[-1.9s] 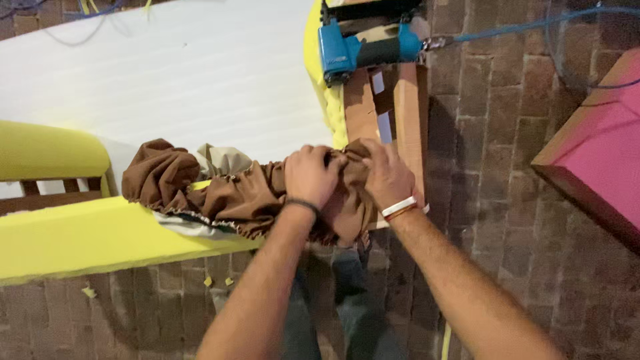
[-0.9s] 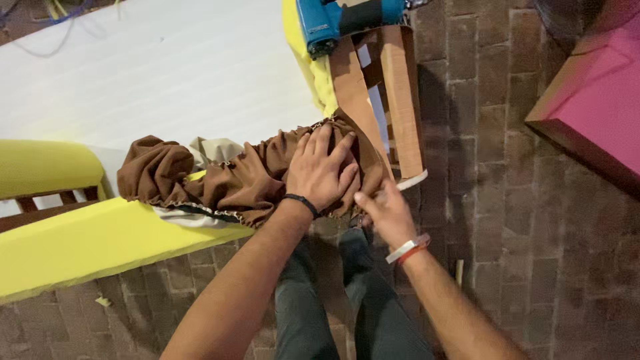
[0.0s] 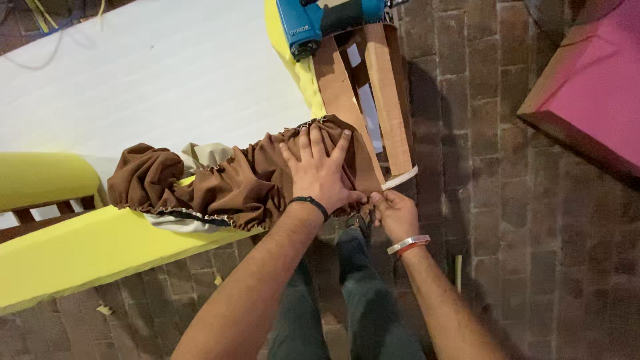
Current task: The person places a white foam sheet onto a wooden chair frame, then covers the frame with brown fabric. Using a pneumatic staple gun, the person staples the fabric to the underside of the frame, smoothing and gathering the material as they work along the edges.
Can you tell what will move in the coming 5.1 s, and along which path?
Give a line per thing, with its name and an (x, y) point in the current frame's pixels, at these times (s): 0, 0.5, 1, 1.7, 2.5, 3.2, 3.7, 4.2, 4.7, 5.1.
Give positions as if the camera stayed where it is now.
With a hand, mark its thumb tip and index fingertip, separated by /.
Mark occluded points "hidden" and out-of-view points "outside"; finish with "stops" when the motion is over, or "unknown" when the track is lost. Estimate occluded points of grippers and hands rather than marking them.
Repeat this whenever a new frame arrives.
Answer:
brown gathered fabric: (245, 183) (239, 180) (236, 180) (240, 183) (240, 180) (227, 175) (284, 160) (288, 164) (138, 201) (175, 217)
blue pneumatic staple gun: (328, 18) (328, 18) (356, 50) (401, 151) (408, 171) (397, 194) (264, 214) (245, 213) (273, 194) (229, 190)
left hand: (361, 201)/(343, 129) (362, 194)/(341, 119) (360, 195)/(341, 120) (357, 192)/(343, 122) (355, 186)/(338, 118) (144, 208)/(143, 205) (186, 161)/(197, 151) (215, 139)/(207, 136) (39, 238)/(42, 219) (102, 266)/(118, 247)
right hand: (372, 194)/(371, 206) (355, 49)/outside (369, 57)/(361, 34) (405, 178)/(419, 170) (405, 198)/(423, 189) (380, 215)/(407, 219) (244, 234)/(272, 230) (229, 236)/(259, 229) (276, 224)/(299, 194) (256, 223)/(247, 187)

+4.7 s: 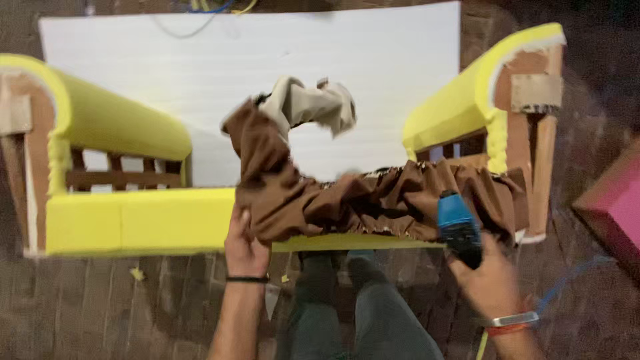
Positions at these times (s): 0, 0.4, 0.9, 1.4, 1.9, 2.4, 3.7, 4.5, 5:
brown gathered fabric: (335, 203) (329, 220) (264, 230) (237, 230) (190, 209) (187, 173) (156, 225) (216, 225) (223, 222)
blue pneumatic staple gun: (460, 232) (413, 216) (374, 203) (362, 186) (362, 186) (362, 186) hidden (391, 219) (294, 293)
left hand: (246, 210)/(244, 192) (256, 245)/(269, 232) (146, 280)/(157, 238) (147, 267)/(155, 231) (105, 174)/(150, 156) (61, 189)/(77, 178) (44, 284)/(33, 308) (77, 207)/(76, 191) (53, 198)/(53, 189)
right hand: (451, 256)/(471, 237) (419, 249)/(422, 217) (378, 226)/(378, 199) (193, 164)/(199, 169) (82, 175)/(86, 191) (150, 123)/(155, 132) (127, 182)/(140, 171) (373, 240)/(397, 216) (289, 284)/(299, 284)

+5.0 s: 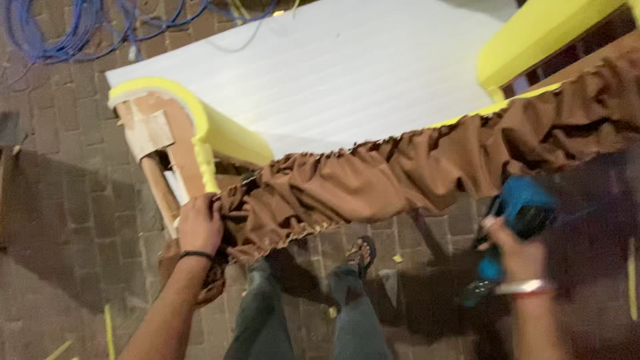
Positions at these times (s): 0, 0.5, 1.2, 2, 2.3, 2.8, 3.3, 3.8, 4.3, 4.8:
brown gathered fabric: (390, 180) (364, 196) (358, 199) (518, 151) (514, 151) (517, 147) (546, 144) (601, 138) (556, 144) (541, 151)
blue pneumatic staple gun: (515, 222) (296, 271) (303, 294) (578, 246) (617, 180) (584, 208) outside outside outside outside
left hand: (216, 202)/(211, 195) (231, 214)/(225, 215) (182, 228)/(167, 217) (505, 123)/(486, 114) (554, 98)/(528, 94) (506, 88)/(490, 103) (580, 74)/(590, 69) (637, 90)/outside (626, 76)/(631, 74) (619, 48)/(604, 60)
right hand: (492, 222)/(494, 222) (280, 258)/(298, 260) (282, 287)/(301, 291) (535, 232)/(536, 237) (576, 168)/(575, 180) (547, 199)/(548, 207) (623, 164)/(620, 182) outside outside outside

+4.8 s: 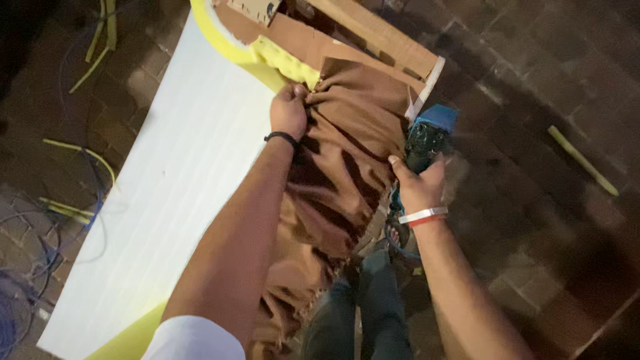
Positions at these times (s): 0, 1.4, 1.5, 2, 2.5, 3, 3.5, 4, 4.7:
brown gathered fabric: (325, 205) (303, 230) (304, 225) (294, 230) (284, 249) (276, 276) (262, 303) (241, 341) (236, 356)
blue pneumatic staple gun: (425, 145) (370, 241) (382, 235) (362, 264) (353, 272) (321, 303) (317, 334) outside outside
left hand: (300, 79)/(307, 86) (262, 195)/(266, 207) (257, 175)/(270, 181) (238, 203)/(251, 209) (228, 227)/(242, 227) (222, 253)/(229, 247) (211, 280)/(222, 273) (197, 326)/(205, 320) (190, 350)/(193, 352)
right hand: (391, 157)/(421, 137) (339, 259)/(356, 239) (347, 243)/(361, 236) (327, 276)/(344, 256) (319, 286)/(336, 276) (290, 315)/(313, 295) (288, 348)/(303, 335) outside outside

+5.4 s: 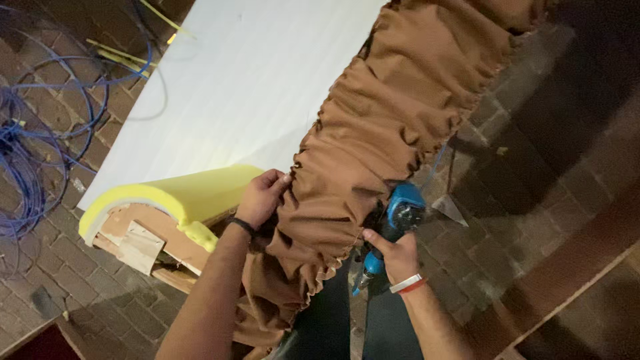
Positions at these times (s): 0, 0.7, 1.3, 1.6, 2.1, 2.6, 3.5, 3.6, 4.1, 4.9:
brown gathered fabric: (365, 145) (351, 150) (328, 164) (330, 177) (331, 190) (334, 195) (332, 202) (335, 193) (348, 174) (404, 68)
blue pneumatic staple gun: (398, 218) (389, 213) (344, 258) (354, 266) (338, 283) (331, 291) (304, 318) (288, 309) (366, 325) outside
left hand: (290, 175)/(290, 186) (269, 161)/(274, 167) (241, 218)/(240, 214) (237, 232)/(236, 232) (243, 252)/(221, 242) (256, 293)/(269, 276) (289, 308)/(244, 271) (288, 306)/(241, 271) (271, 302)/(245, 268) (436, 181)/(417, 176)
right hand: (369, 231)/(375, 226) (359, 220)/(367, 236) (317, 270)/(334, 256) (327, 273)/(339, 268) (308, 294)/(331, 278) (307, 298)/(321, 291) (296, 347)/(309, 330) (283, 336)/(296, 315) (359, 353)/(376, 324) outside

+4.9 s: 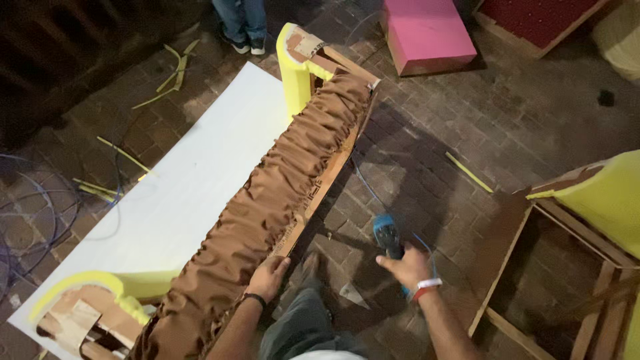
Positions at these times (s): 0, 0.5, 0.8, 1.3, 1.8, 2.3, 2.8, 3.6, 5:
brown gathered fabric: (265, 205) (281, 173) (279, 176) (271, 171) (271, 170) (288, 185) (288, 175) (292, 194) (288, 215)
blue pneumatic staple gun: (390, 242) (413, 160) (407, 105) (370, 64) (358, 64) (345, 60) (354, 64) (339, 72) (317, 87)
left hand: (286, 261)/(283, 261) (317, 179)/(314, 190) (329, 154)/(331, 160) (344, 120)/(354, 124) (351, 102)/(349, 112) (321, 98)/(322, 107) (332, 96)/(332, 102) (333, 113)/(332, 117) (312, 138)/(310, 146)
right hand: (379, 256)/(392, 243) (407, 175)/(424, 173) (405, 119)/(414, 119) (373, 73)/(372, 57) (354, 67)/(360, 67) (343, 65)/(351, 63) (353, 68)/(361, 68) (336, 78)/(344, 73) (313, 95)/(319, 94)

